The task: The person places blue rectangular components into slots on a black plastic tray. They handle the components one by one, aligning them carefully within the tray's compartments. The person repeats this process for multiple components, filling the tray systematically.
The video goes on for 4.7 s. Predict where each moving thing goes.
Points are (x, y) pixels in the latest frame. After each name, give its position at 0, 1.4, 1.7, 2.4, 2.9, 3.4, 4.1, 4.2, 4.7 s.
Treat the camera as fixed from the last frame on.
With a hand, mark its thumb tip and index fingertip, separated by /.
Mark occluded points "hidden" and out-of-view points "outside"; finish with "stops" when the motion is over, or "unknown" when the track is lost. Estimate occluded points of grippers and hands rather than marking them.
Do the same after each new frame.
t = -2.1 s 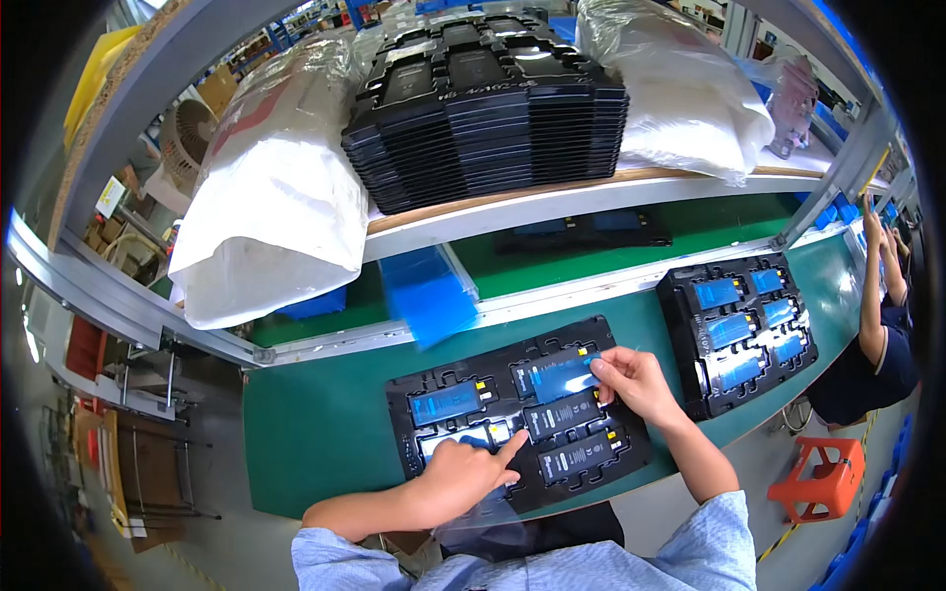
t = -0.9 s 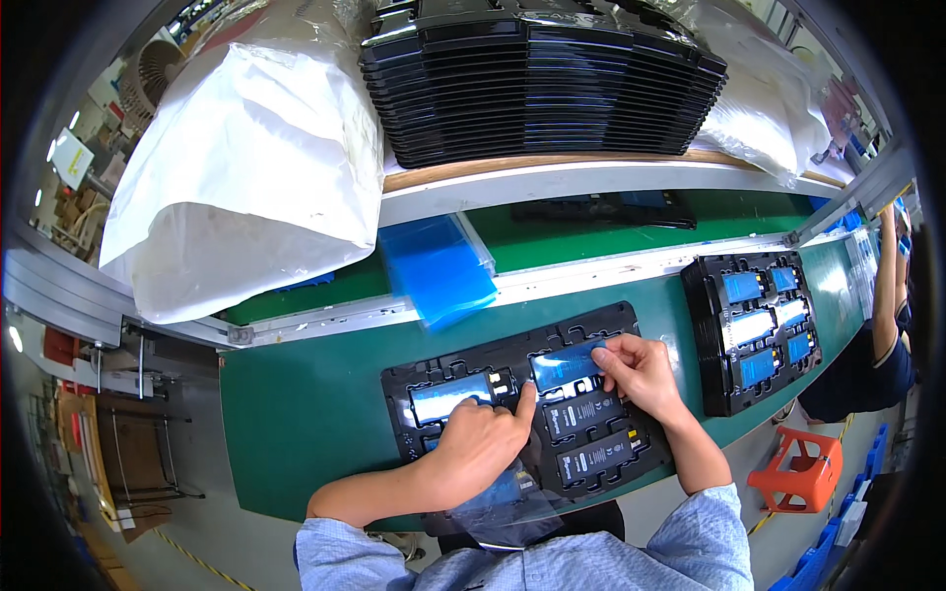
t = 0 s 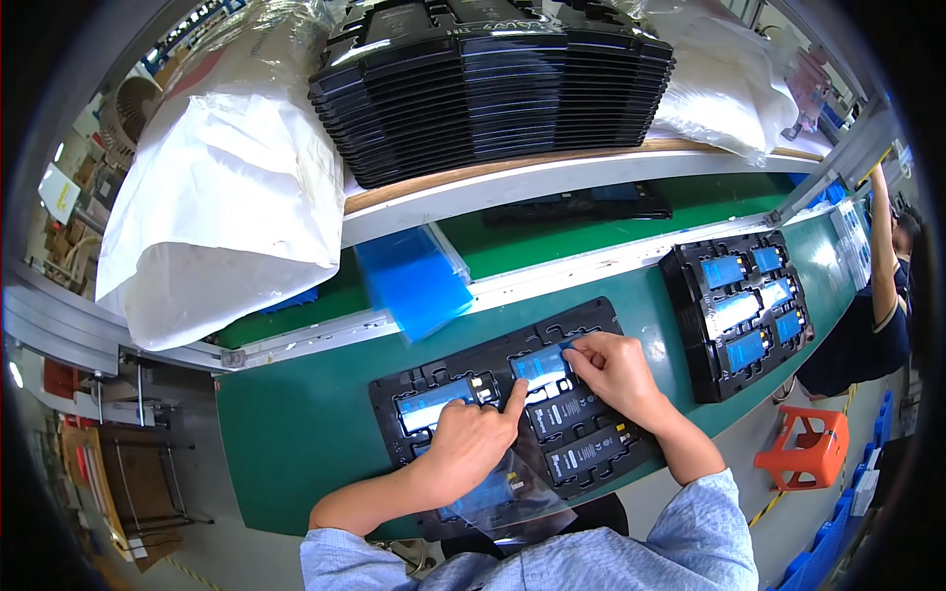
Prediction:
clear plastic backing sheet: (506, 495) (504, 500) (504, 501) (506, 500) (512, 500) (514, 460) (548, 427) stops
left hand: (493, 430)/(516, 381) (506, 430)/(504, 384) (489, 435)/(504, 382) (507, 427)/(507, 380) (510, 432)/(519, 381) (519, 416)/(526, 358) (527, 410)/(517, 338) (525, 401)/(521, 344) (523, 388)/(520, 365)
right hand: (573, 357)/(576, 354) (582, 350)/(582, 356) (579, 351)/(580, 356) (577, 352)/(578, 355) (574, 353)/(579, 352) (591, 361)/(591, 353) (579, 400)/(581, 392) (577, 397)/(580, 388) (578, 383)/(588, 372)

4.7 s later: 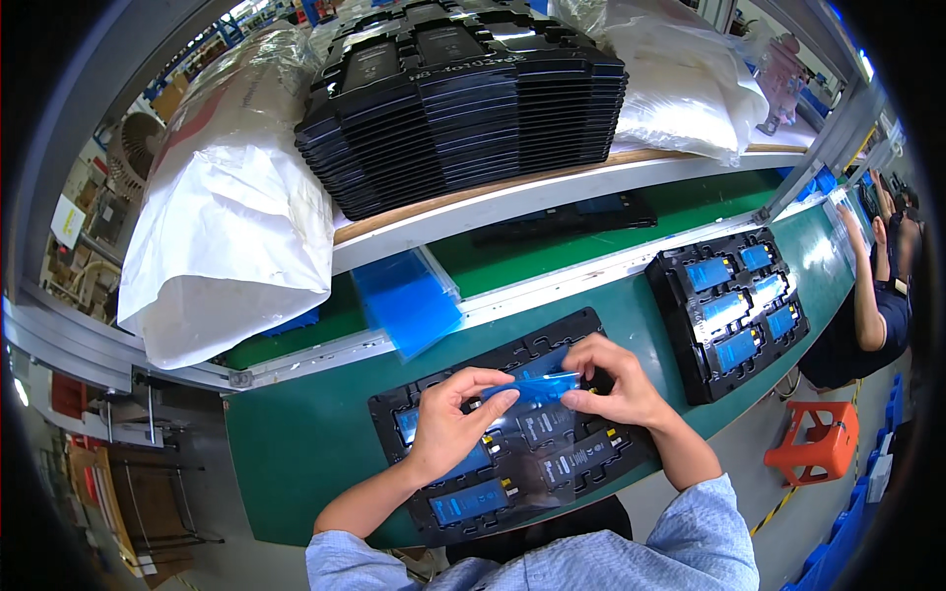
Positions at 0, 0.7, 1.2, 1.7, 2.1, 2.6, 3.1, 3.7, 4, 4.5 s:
blue rectangular film: (535, 389) (533, 393) (555, 341) (539, 333) (544, 330) (544, 326) (535, 332) (535, 332) (537, 330) (592, 397)
clear plastic backing sheet: (535, 439) (548, 445) hidden hidden hidden hidden hidden hidden hidden (509, 525)
left hand: (510, 398)/(507, 377) (505, 398)/(478, 417) (513, 483)/(512, 475) (507, 491)/(519, 469) (500, 482)/(522, 452) (509, 478)/(529, 451) (506, 487)/(523, 460) (507, 484)/(524, 452) (511, 485)/(525, 453) (518, 491)/(528, 452)
right hand: (564, 391)/(574, 381) (560, 387)/(554, 384) (584, 338)/(574, 349) (573, 324)/(562, 338) (574, 320)/(568, 341) (569, 322)/(563, 337) (563, 327)/(557, 341) (562, 326)/(555, 333) (565, 323)/(557, 330) (621, 382)/(620, 392)

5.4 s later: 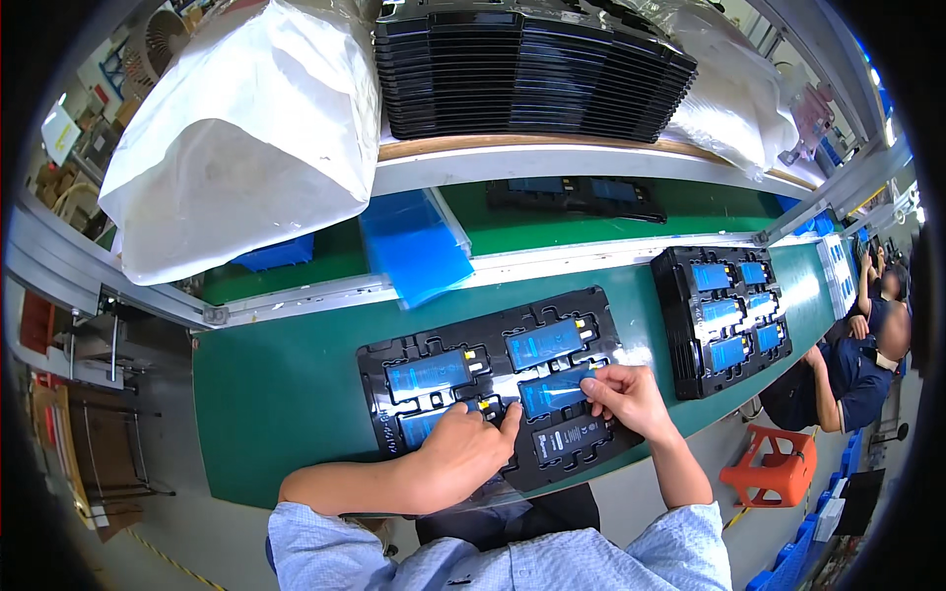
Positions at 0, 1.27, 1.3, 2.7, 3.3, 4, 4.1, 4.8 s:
blue rectangular film: hidden hidden hidden (562, 528) (560, 525) (674, 436) (613, 435) (568, 435)
clear plastic backing sheet: (480, 495) (477, 500) (478, 501) (539, 533) (534, 531) (484, 541) (463, 549) (452, 534)
left hand: (507, 453)/(510, 409) (513, 451)/(519, 408) (513, 451)/(519, 408) (559, 536)/(574, 523) (562, 526)/(554, 518) (483, 488)/(504, 487) (497, 500)/(519, 489) (488, 477)/(521, 444)
right hand: (585, 385)/(584, 390) (579, 384)/(592, 389) (580, 383)/(596, 388) (563, 540)/(557, 529) (564, 528)/(560, 516) (690, 430)/(684, 434) (645, 428)/(643, 433) (597, 426)/(597, 429)

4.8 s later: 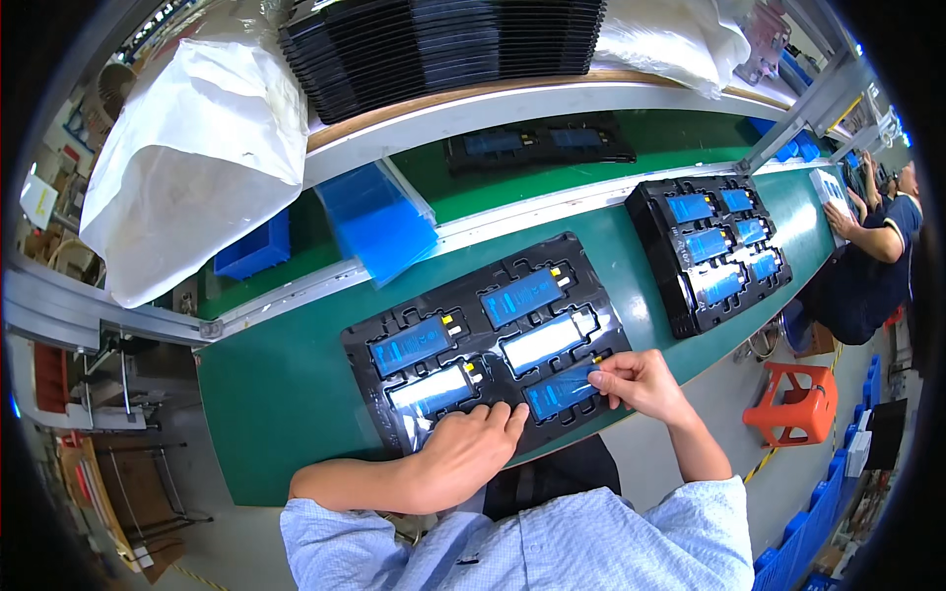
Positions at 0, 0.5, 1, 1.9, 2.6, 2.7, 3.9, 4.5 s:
black plastic tray of batteries: (489, 359) (489, 359) (489, 359) (489, 359) (492, 355) (492, 356) (500, 340) (705, 243)
blue rectangular film: (522, 297) (522, 297) (522, 297) (522, 297) (522, 297) (522, 297) (531, 268) (723, 196)
blue rectangular film: (541, 341) (541, 341) (541, 341) (541, 341) (541, 341) (541, 341) (553, 319) (737, 235)
blue rectangular film: (563, 390) (561, 390) (560, 388) (564, 389) (564, 389) (564, 389) (582, 372) (750, 274)
clear plastic backing sheet: (458, 505) (458, 506) (460, 505) (534, 494) (408, 490) hidden hidden hidden
left hand: (487, 442)/(515, 404) (487, 444)/(516, 404) (495, 442)/(532, 404) (524, 526)/(521, 473) (368, 455)/(369, 454) (368, 450)/(368, 450) (388, 439)/(348, 406) (624, 266)/(590, 218)
right hand: (593, 377)/(595, 380) (591, 378)/(594, 380) (587, 380)/(594, 380) (573, 507)/(576, 502) (636, 332)/(645, 341) (633, 331)/(643, 341) (636, 324)/(622, 317) (770, 254)/(762, 253)

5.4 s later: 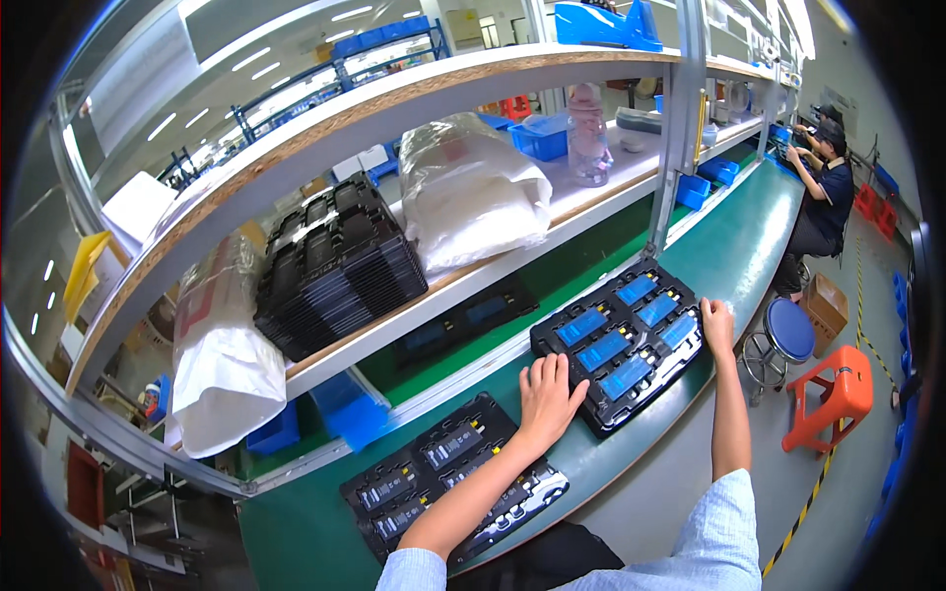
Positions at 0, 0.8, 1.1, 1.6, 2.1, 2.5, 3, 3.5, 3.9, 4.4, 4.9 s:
clear sheet of blue films: hidden (361, 407) (359, 400) (355, 403) (421, 426) (440, 435) (436, 435) (350, 461) (361, 468) (381, 473) (380, 471)
blue rectangular film: hidden hidden hidden hidden hidden (434, 458) (426, 459) (472, 410) (458, 447) stops
left hand: (583, 385)/(562, 355) (345, 419)/(328, 418) (329, 402)/(328, 402) (337, 402)/(338, 399) (416, 466)/(407, 439) (424, 466)/(428, 459) (424, 470)/(420, 479) (378, 483)/(361, 479) (406, 491)/(395, 487) (437, 488)/(430, 469) (438, 487)/(430, 469)
right hand: (704, 298)/(709, 310) (713, 295)/(717, 299) (668, 305)/(669, 301) (426, 413)/(427, 408) (441, 439)/(441, 442) (452, 455)/(458, 449) (453, 455)/(455, 452) (488, 398)/(492, 409) (476, 432)/(486, 439) stops

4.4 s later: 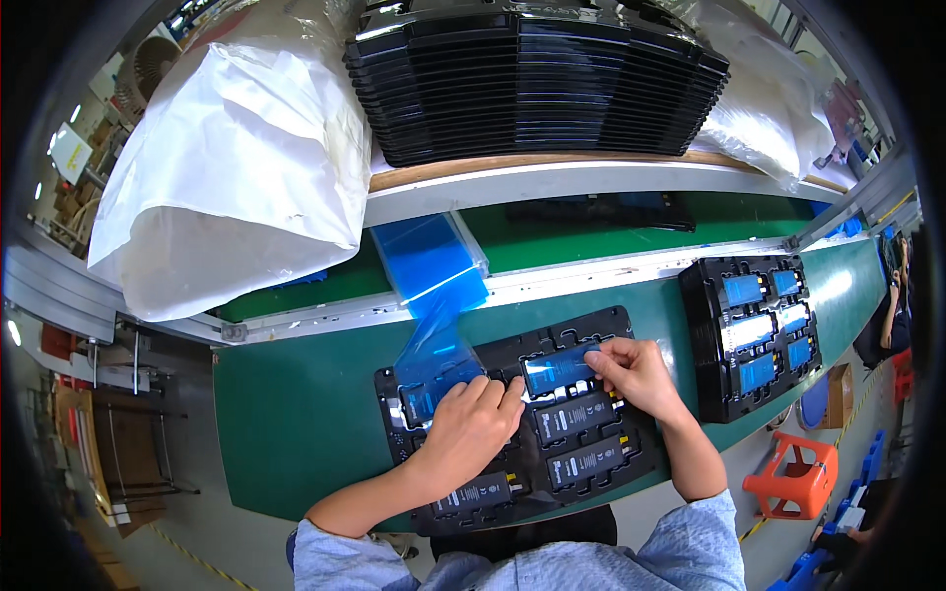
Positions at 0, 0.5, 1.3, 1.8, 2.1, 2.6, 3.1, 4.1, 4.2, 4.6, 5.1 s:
clear sheet of blue films: (439, 362) (439, 360) (440, 361) (443, 360) (534, 370) (551, 367) (551, 382) (467, 378) (429, 389) (433, 397) (444, 397)
blue rectangular film: hidden hidden hidden hidden hidden (560, 401) (545, 403) (618, 368) (595, 392) (575, 413) (572, 414)
left hand: (517, 412)/(517, 384) (517, 412)/(518, 384) (512, 415)/(528, 385) (513, 415)/(527, 386) (534, 434)/(552, 402) (525, 420)/(534, 392) (527, 414)/(523, 400) (454, 388)/(423, 411) (424, 402)/(399, 421) (512, 458)/(513, 435) (516, 457)/(521, 430)
right hand: (589, 358)/(590, 364) (588, 359)/(589, 365) (585, 360)/(589, 363) (598, 355)/(610, 342) (579, 401)/(567, 400) (583, 422)/(592, 403) (574, 414)/(581, 410) (636, 367)/(630, 374) (626, 384)/(622, 392) (605, 407)/(607, 416) (601, 407)/(605, 415)

